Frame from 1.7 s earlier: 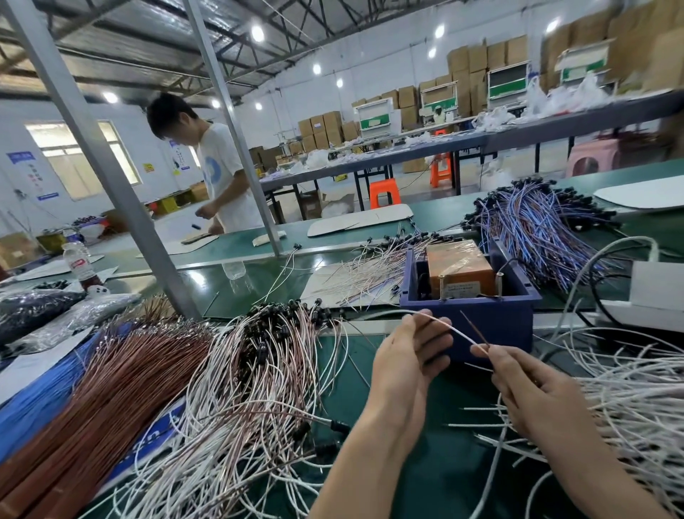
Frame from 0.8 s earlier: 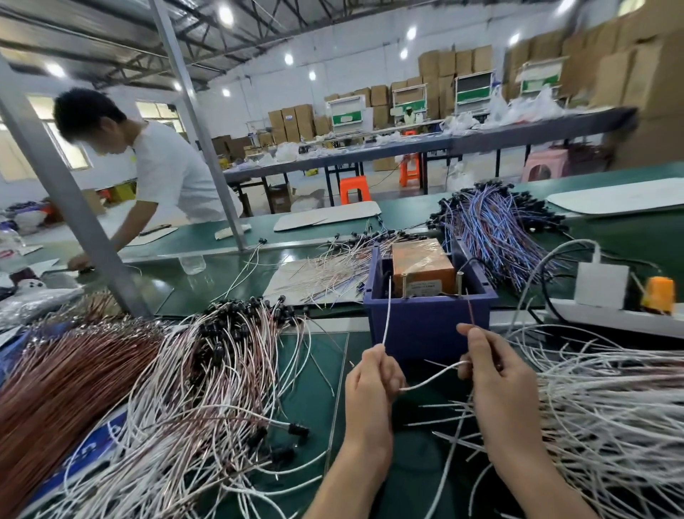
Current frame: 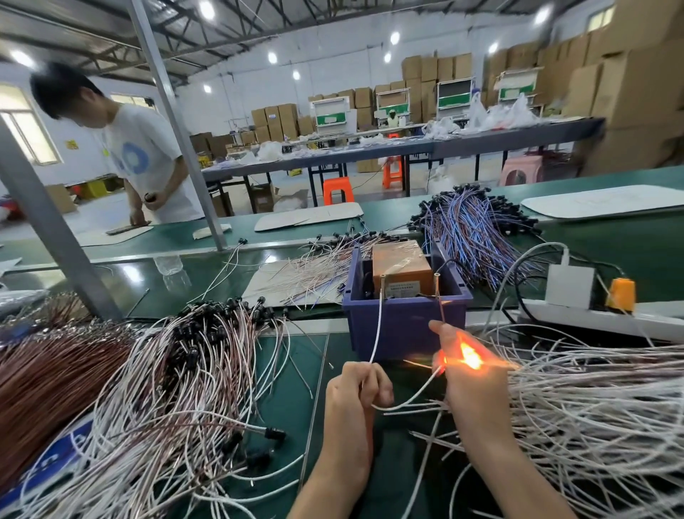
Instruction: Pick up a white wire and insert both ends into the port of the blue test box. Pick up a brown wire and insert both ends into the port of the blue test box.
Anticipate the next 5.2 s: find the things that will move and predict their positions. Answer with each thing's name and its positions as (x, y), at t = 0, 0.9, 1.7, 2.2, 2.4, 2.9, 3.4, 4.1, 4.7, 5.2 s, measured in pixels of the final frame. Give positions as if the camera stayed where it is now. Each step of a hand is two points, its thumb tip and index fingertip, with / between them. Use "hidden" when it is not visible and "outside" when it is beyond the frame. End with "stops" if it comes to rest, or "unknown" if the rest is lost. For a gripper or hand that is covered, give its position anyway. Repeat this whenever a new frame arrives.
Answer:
white and brown wire with black lamp: (427, 382) (435, 397) hidden hidden hidden hidden hidden hidden hidden hidden
white and brown wire with black lamp: hidden hidden hidden hidden hidden hidden hidden (284, 322) (426, 401) (429, 376)
left hand: (375, 377)/(362, 404) (307, 349)/(326, 369) (339, 347)/(348, 369) (347, 347)/(355, 368) (349, 348)/(358, 369) (336, 318)/(348, 338) (277, 328)/(274, 325) (268, 278)/(267, 269) (433, 380)/(445, 358) (385, 365)/(384, 368)
right hand: (449, 323)/(432, 322) (504, 327)/(463, 321) outside (418, 350)/(409, 329) (392, 382)/(383, 365) (397, 381)/(386, 376) (398, 381)/(385, 378) (400, 377)/(387, 372) (441, 339)/(408, 346) (515, 321)/(505, 337)

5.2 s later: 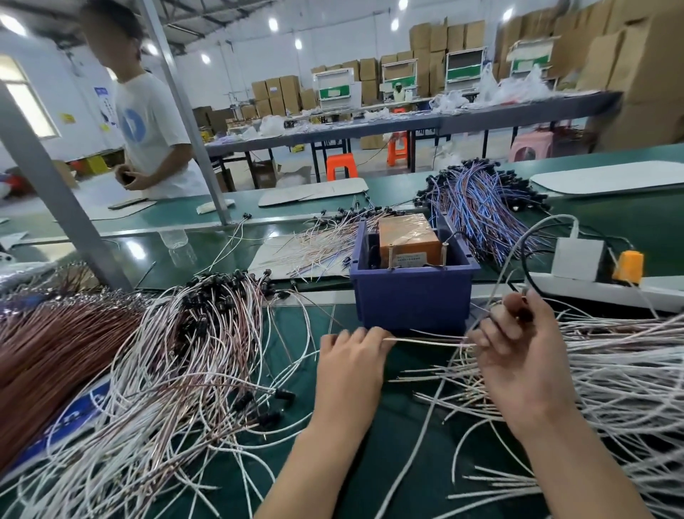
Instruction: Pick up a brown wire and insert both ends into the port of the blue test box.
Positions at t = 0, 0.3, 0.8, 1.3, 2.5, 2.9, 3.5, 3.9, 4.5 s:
white and brown wire with black lamp: (433, 342) (404, 375) (403, 399) (402, 314) (431, 316) (427, 309) (424, 309) (423, 357) (416, 373)
left hand: (390, 333)/(388, 336) (390, 327)/(391, 326) (382, 322)/(384, 312) (329, 321)/(330, 306) (359, 313)/(367, 309) (356, 311)/(364, 307) (357, 306)/(365, 303) (359, 301)/(366, 305) (353, 298)/(358, 302)
right hand: (521, 289)/(510, 304) (416, 326)/(403, 316) (380, 364)/(367, 365) (425, 325)/(406, 321) (468, 301)/(462, 300) (459, 294)/(455, 287) (458, 292)/(453, 280) (461, 289)/(454, 279) (458, 294)/(440, 303)

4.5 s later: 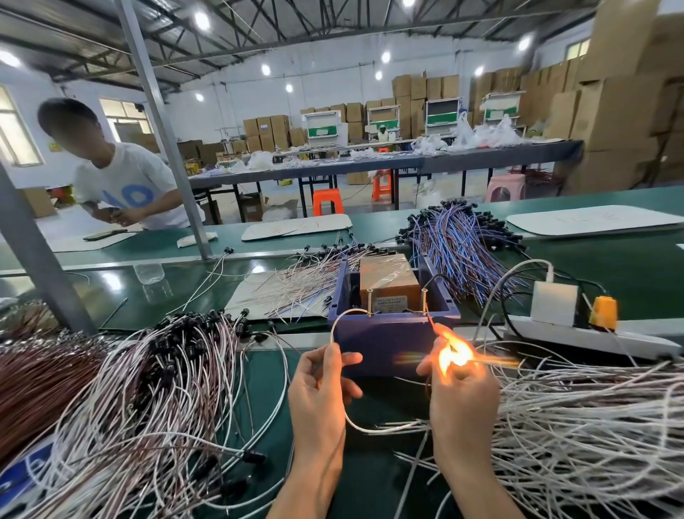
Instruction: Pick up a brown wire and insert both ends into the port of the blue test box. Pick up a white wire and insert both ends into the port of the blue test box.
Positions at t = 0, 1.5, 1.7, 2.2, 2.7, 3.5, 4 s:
white and brown wire with black lamp: hidden hidden hidden hidden hidden (317, 332) (413, 409)
left hand: (331, 346)/(337, 350) (333, 354)/(350, 360) (323, 345)/(337, 355) (197, 344)/(190, 339) (204, 336)/(187, 348) (349, 303)/(363, 303) (359, 354)/(363, 347)
right hand: (439, 342)/(421, 352) (515, 302)/(506, 281) (381, 371)/(371, 359) (356, 399)/(358, 398) (372, 407)/(359, 385) (334, 244)/(315, 254) (442, 337)/(421, 331)

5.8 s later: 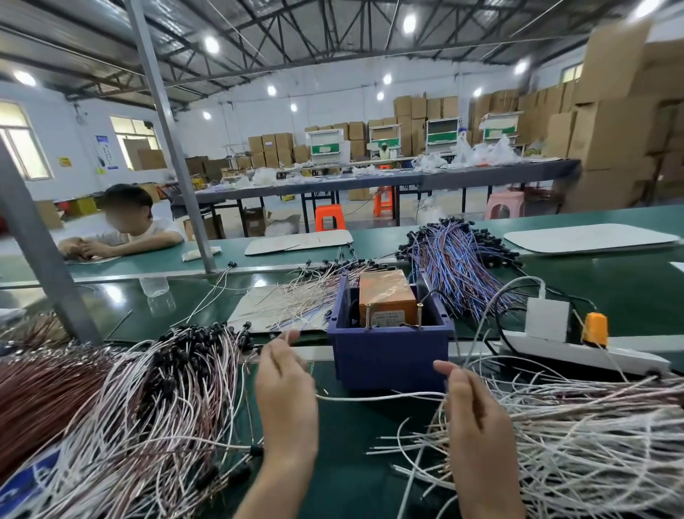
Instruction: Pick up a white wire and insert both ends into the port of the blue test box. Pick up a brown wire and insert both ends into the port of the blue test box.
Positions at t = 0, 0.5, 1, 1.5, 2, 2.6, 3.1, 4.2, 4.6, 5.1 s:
white and brown wire with black lamp: (401, 396) (407, 404) (406, 417) (407, 416) (402, 415) (402, 384) (637, 391) hidden hidden hidden
left hand: (276, 338)/(300, 331) (335, 339)/(345, 346) (347, 343)/(355, 353) (353, 347)/(360, 352) (325, 346)/(337, 354) (290, 359)/(302, 364) (309, 355)/(316, 358) (191, 355)/(178, 367) (189, 353)/(177, 367) (444, 441)/(442, 436)
right hand: (453, 373)/(425, 366) (445, 355)/(439, 360) (434, 360)/(432, 365) (431, 362)/(425, 368) (428, 362)/(425, 368) (463, 351)/(463, 333) outside (351, 429)/(331, 425) (354, 422)/(334, 418) (470, 358)/(444, 368)

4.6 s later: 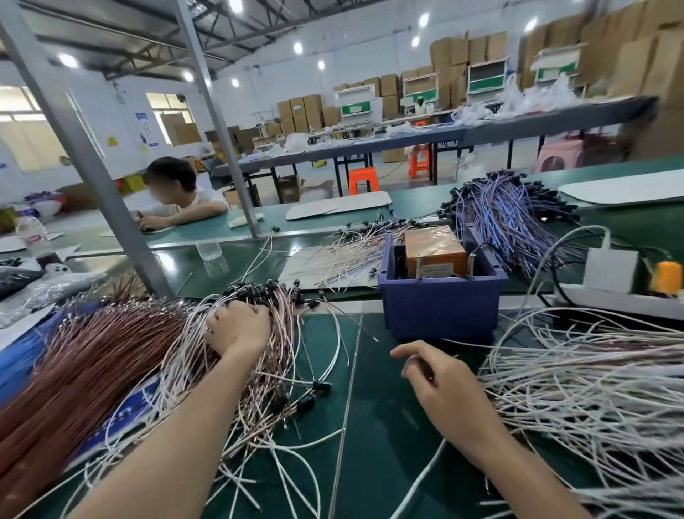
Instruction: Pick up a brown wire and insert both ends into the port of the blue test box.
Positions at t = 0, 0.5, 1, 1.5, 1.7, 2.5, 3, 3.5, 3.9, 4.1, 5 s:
white and brown wire with black lamp: hidden (476, 385) (425, 349) (439, 318) (432, 325) (449, 350) (451, 367) stops
left hand: (253, 305)/(243, 317) (499, 379)/(496, 376) (418, 344)/(422, 337) (399, 328)/(408, 349) (368, 314)/(401, 317) (369, 315)/(390, 347) (413, 336)/(399, 378) (381, 321)/(381, 369) (380, 327)/(383, 376) (384, 328)/(385, 376) (390, 329)/(391, 379)
right hand: (408, 364)/(389, 359) (528, 304)/(501, 314) (428, 347)/(416, 328) (452, 330)/(443, 324) (444, 335)/(437, 331) (485, 318)/(467, 313) (484, 325)/(461, 319) (482, 325)/(462, 318) (478, 326)/(460, 318) (480, 326)/(462, 317) (479, 322)/(461, 311)

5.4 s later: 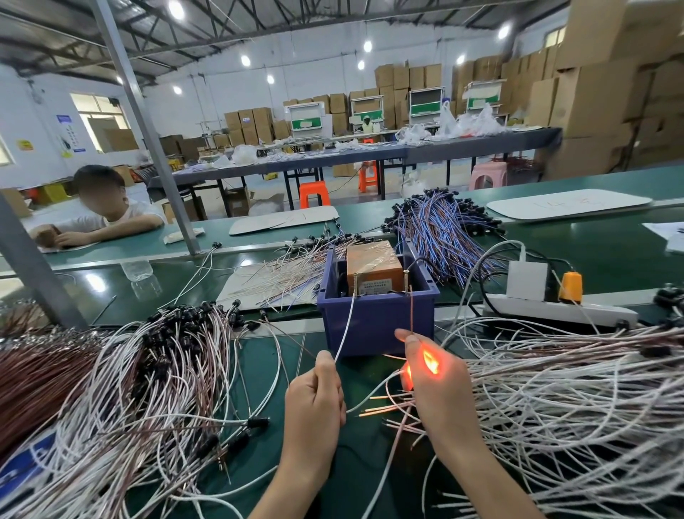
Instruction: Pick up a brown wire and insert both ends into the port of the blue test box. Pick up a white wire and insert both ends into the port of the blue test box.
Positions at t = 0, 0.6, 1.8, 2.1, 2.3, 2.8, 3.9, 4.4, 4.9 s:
white and brown wire with black lamp: (385, 382) (370, 381) hidden hidden hidden hidden hidden hidden hidden
white and brown wire with black lamp: hidden hidden hidden hidden hidden hidden (368, 377) (396, 371) (376, 376)
left hand: (327, 352)/(330, 408) (273, 345)/(302, 383) (299, 354)/(315, 372) (278, 330)/(291, 348) (220, 323)/(215, 336) (210, 334)/(196, 347) (391, 369)/(391, 364) (387, 369)/(382, 365) (373, 362)/(371, 356)
right hand: (412, 336)/(397, 327) (411, 338)/(394, 324) (470, 290)/(456, 283) (370, 374)/(363, 369) (369, 376)/(363, 374) (372, 373)/(365, 374) (391, 354)/(374, 322) (416, 325)/(397, 309) (373, 362)/(361, 345)

